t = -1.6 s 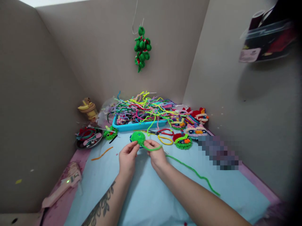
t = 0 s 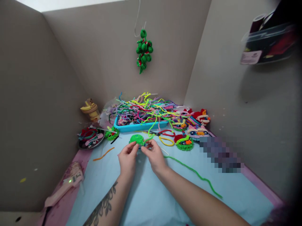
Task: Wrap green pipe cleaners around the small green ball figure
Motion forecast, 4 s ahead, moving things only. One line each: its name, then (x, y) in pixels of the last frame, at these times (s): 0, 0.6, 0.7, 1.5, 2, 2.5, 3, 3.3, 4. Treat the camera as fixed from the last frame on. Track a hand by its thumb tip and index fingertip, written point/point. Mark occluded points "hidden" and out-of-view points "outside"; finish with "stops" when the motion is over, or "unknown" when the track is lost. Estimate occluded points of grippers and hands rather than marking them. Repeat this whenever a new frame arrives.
green pipe cleaner ball figure: (137, 140) (139, 139) (140, 139) (142, 140) (147, 139) (141, 140) stops
right hand: (143, 146)/(145, 143) (146, 141)/(147, 143) (146, 141)/(146, 145) (149, 138)/(151, 139) (151, 137)/(154, 138) (146, 142)/(148, 142) stops

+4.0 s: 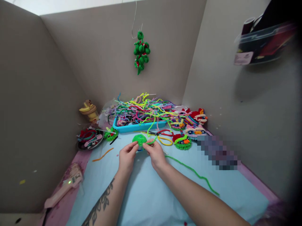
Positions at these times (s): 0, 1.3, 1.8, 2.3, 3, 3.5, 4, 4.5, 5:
green pipe cleaner ball figure: (140, 140) (131, 137) (135, 140) (137, 139) stops
left hand: (139, 145)/(138, 142) (129, 143)/(128, 141) (132, 143)/(131, 141) (135, 144)/(134, 142) (137, 145)/(135, 142) (136, 145)/(134, 143) (134, 144)/(132, 142) (137, 145)/(134, 143) (138, 145)/(136, 143)
right hand: (143, 144)/(147, 144) (147, 143)/(143, 143) (144, 142)/(144, 141) (143, 143)/(145, 142) (140, 149)/(137, 148) (137, 158)/(130, 160) (145, 143)/(143, 142) stops

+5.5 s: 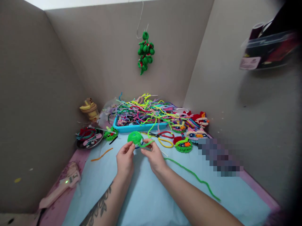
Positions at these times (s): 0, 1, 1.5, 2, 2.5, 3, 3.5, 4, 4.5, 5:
green pipe cleaner ball figure: (135, 138) (144, 137) (138, 144) (139, 155) (139, 154) (140, 155) (140, 156) (140, 156) (141, 156) (138, 153)
left hand: (135, 145)/(133, 143) (135, 146)/(133, 144) (132, 143)/(134, 145) (137, 146)/(137, 151) (138, 146)/(138, 148) (140, 148)/(141, 150) (142, 150)/(143, 151) (141, 150)/(142, 152) (142, 150)/(143, 152) (135, 144)/(135, 145)

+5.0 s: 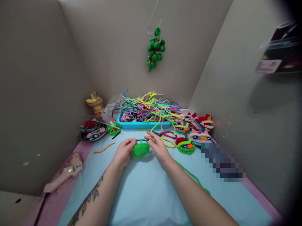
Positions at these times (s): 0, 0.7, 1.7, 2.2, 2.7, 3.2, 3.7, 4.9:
green pipe cleaner ball figure: (141, 149) (143, 151) (143, 147) (146, 149) (143, 146) (140, 142) (142, 140) (141, 148)
left hand: (137, 140)/(138, 141) (140, 143)/(138, 148) (137, 142)/(139, 143) (139, 145)/(138, 148) (136, 141)/(137, 142) (134, 139)/(137, 138) (137, 141)/(140, 138) (140, 143)/(140, 143)
right hand: (148, 140)/(146, 134) (148, 142)/(147, 139) (150, 142)/(150, 142) (151, 140)/(151, 140) (155, 135)/(150, 136) (148, 142)/(148, 140) (150, 140)/(149, 139) (144, 146)/(143, 148)

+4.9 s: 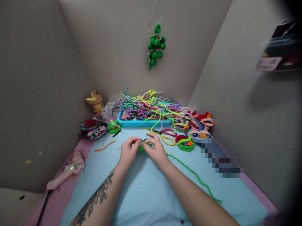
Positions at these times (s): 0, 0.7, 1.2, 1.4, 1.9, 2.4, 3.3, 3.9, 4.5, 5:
left hand: (141, 141)/(141, 141) (144, 144)/(145, 144) (145, 145)/(146, 144) (145, 144)/(146, 146) (144, 146)/(148, 145) (144, 147)/(145, 147) (145, 149)/(145, 151) (145, 146)/(145, 145) (144, 146)/(147, 145) (144, 146)/(147, 147)
right hand: (145, 144)/(144, 145) (148, 142)/(147, 141) (147, 143)/(145, 137) (147, 143)/(147, 136) (146, 147)/(149, 137) (147, 147)/(150, 138) (149, 148)/(148, 144) (148, 144)/(149, 141) (147, 143)/(148, 141) (146, 143)/(144, 143)

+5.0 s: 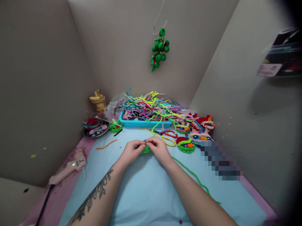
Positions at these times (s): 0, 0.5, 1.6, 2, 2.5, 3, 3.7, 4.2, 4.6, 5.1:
green pipe cleaner ball figure: (146, 149) (146, 149) (144, 148) (146, 147) (145, 137) stops
left hand: (145, 146)/(148, 147) (146, 146)/(148, 146) (142, 145)/(140, 140) (143, 145)/(143, 145) (143, 142)/(145, 143) (145, 144)/(144, 143) (145, 146)/(144, 146) (144, 146)/(145, 145) (144, 146)/(145, 144) (143, 143)/(142, 145)

